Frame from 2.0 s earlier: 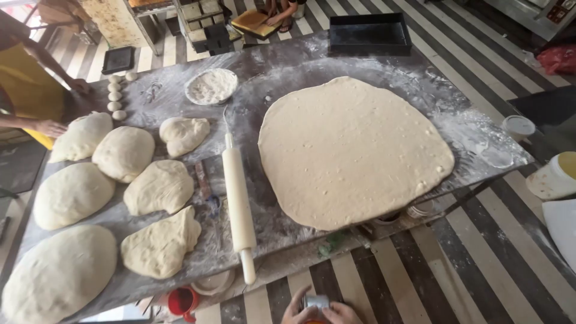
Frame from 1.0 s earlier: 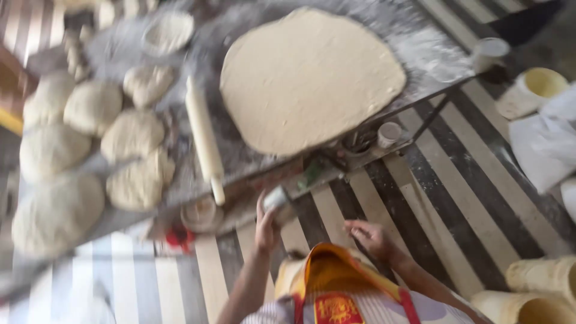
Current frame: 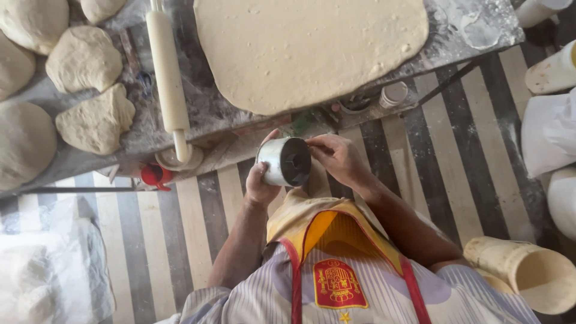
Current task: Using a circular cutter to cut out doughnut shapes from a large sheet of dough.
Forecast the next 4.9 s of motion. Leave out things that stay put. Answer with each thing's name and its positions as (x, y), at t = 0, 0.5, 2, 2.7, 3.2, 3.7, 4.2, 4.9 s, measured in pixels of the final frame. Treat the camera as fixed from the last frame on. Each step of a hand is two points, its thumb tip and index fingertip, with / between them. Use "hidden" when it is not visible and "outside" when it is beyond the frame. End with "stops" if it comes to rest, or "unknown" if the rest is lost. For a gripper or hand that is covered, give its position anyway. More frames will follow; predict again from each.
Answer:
round metal dough cutter: (284, 162) (268, 129) (277, 118) (284, 116) (285, 117) (295, 114) (317, 129) (350, 129)
left hand: (264, 166)/(278, 132) (247, 123)/(265, 104) (262, 109)/(278, 90) (274, 111)/(286, 83) (275, 126)/(286, 83) (283, 122)/(296, 82) (296, 105)/(316, 104) (346, 138)/(344, 108)
right hand: (311, 151)/(307, 140) (292, 122)/(290, 122) (281, 141)/(279, 128) (281, 144)/(276, 123) (279, 150)/(273, 130) (286, 151)/(284, 137) (313, 150)/(317, 134) (361, 141)/(354, 144)

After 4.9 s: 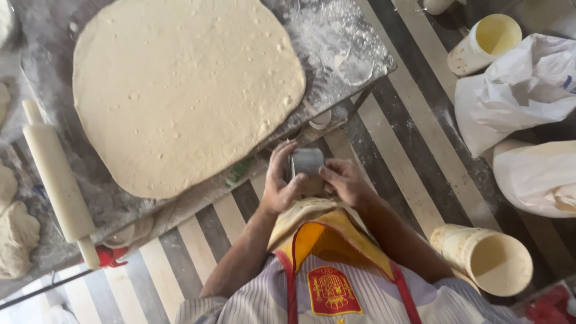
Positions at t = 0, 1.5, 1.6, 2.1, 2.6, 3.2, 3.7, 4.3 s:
round metal dough cutter: (307, 163) (327, 63) (331, 64) (321, 58) (327, 68) (333, 79) (353, 61) (273, 88)
left hand: (304, 177)/(295, 145) (325, 50)/(321, 46) (330, 57)/(320, 49) (322, 57)/(312, 47) (330, 61)/(317, 56) (335, 71)/(322, 67) (358, 60)/(335, 41) (279, 89)/(260, 84)
right hand: (322, 170)/(317, 174) (415, 102)/(411, 104) (414, 96)/(410, 97) (411, 90)/(407, 91) (402, 94)/(396, 98) (392, 91)/(387, 94) (362, 57)/(354, 66) (319, 75)/(319, 82)

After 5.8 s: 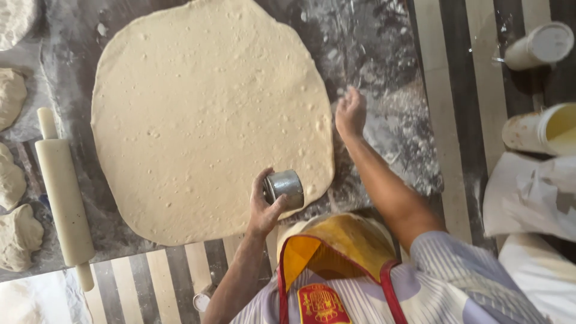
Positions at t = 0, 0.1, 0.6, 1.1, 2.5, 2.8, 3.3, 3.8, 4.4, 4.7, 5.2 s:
round metal dough cutter: (284, 190) (287, 173) (304, 55) (305, 48) (278, 95) (302, 121) (297, 121) (306, 159) (276, 148) (269, 162) (283, 162)
doughnut-shaped dough round: hidden hidden hidden hidden hidden hidden (309, 126) (318, 109) stops
bunch of dough scraps: hidden hidden hidden hidden hidden hidden hidden hidden (337, 159) (313, 162) (302, 177)
left hand: (286, 194)/(270, 168) (290, 178)/(272, 154) (313, 68)/(301, 40) (316, 58)/(307, 38) (289, 96)/(271, 85) (309, 126)/(297, 109) (300, 120)/(282, 112) (313, 168)/(304, 149) (286, 155)/(268, 139) (278, 171)/(267, 150) (293, 167)/(282, 150)
right hand: (335, 103)/(338, 94) (331, 95)/(334, 83) (318, 76)/(320, 70) (315, 68)/(318, 65) (319, 111)/(322, 110) (315, 117)/(308, 108) (320, 129)/(327, 133) (316, 152)/(309, 144) (341, 152)/(335, 155) (312, 161)/(311, 155) (303, 173)/(304, 171)

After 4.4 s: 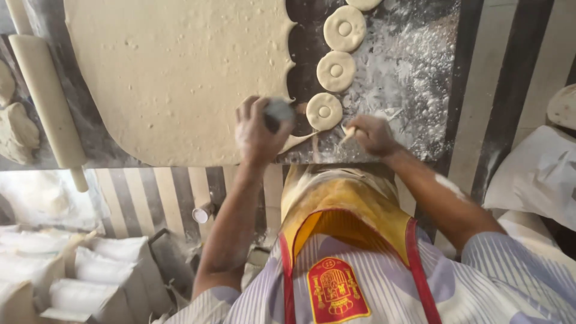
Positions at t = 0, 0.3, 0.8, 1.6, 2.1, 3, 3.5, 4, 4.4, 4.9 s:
round metal dough cutter: (278, 114) (269, 127) (286, 128) (270, 177) outside outside outside outside outside outside
bunch of dough scraps: (349, 134) (320, 135) (304, 148) (366, 178) hidden hidden hidden hidden hidden hidden
left hand: (289, 125)/(271, 102) (278, 139)/(269, 112) (296, 136)/(287, 114) (274, 185)/(259, 155) outside outside outside outside outside outside
right hand: (355, 127)/(348, 129) (318, 134)/(320, 127) (306, 144)/(308, 142) (373, 172)/(363, 167) outside outside outside outside outside outside

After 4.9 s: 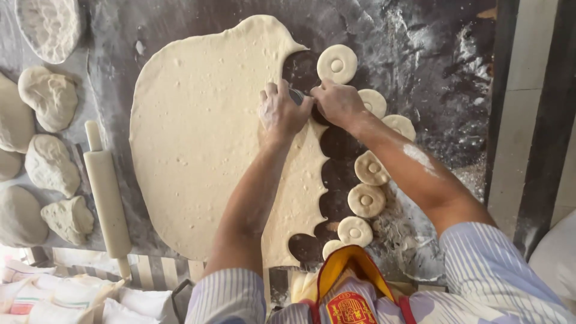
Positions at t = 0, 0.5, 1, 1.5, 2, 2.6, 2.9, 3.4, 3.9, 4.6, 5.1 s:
round metal dough cutter: (294, 100) (283, 111) (302, 135) (299, 163) (301, 164) (313, 204) (307, 194) (303, 281) (313, 232) (292, 217) (302, 243)
bunch of dough scraps: hidden hidden (325, 130) (328, 143) (332, 157) (332, 172) (332, 179) hidden hidden (338, 237) (330, 238)
left hand: (310, 105)/(291, 87) (291, 110)/(275, 95) (316, 133)/(299, 118) (304, 159)/(296, 147) (312, 161)/(296, 151) (320, 204)/(311, 189) (319, 192)/(304, 178) (298, 269)/(306, 251) (315, 243)/(313, 216) (302, 224)/(292, 206) (314, 254)/(304, 232)
right hand: (317, 102)/(316, 98) (332, 130)/(329, 123) (326, 136)/(328, 131) (329, 155)/(320, 145) (330, 173)/(335, 166) (326, 203)/(316, 183) (330, 209)/(332, 199) (340, 230)/(338, 214) (328, 230)/(324, 217) (331, 256)/(326, 234) (319, 246)/(321, 235)

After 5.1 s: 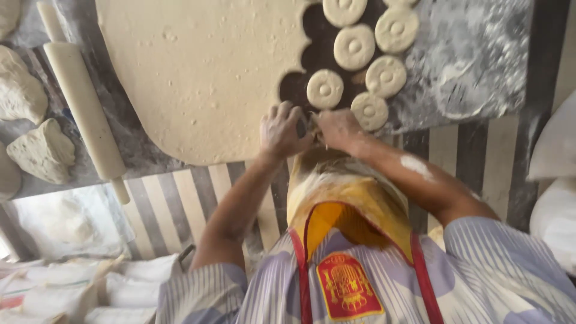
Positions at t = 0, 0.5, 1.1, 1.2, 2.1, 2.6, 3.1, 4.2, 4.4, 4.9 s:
round metal dough cutter: (300, 127) (277, 144) (306, 165) (313, 168) (224, 174) (211, 178) (219, 163) outside outside outside
large rolled dough sheet: (198, 56) (198, 56) (198, 56) (198, 56) (198, 56) (191, 48) (188, 27) outside stops
bunch of dough scraps: (326, 140) (317, 139) (460, 75) (461, 72) (465, 100) (465, 100) (465, 100) hidden hidden hidden
left hand: (313, 138)/(302, 114) (276, 145)/(264, 128) (305, 161)/(281, 148) (313, 163)/(289, 149) (222, 178)/(216, 153) (200, 178)/(194, 155) (204, 155)/(219, 129) outside outside outside
right hand: (317, 135)/(319, 125) (324, 151)/(322, 143) (473, 109)/(483, 89) (479, 104)/(493, 83) (353, 96)/(365, 78) (293, 46)/(304, 39) (305, 40)/(308, 33) outside outside outside

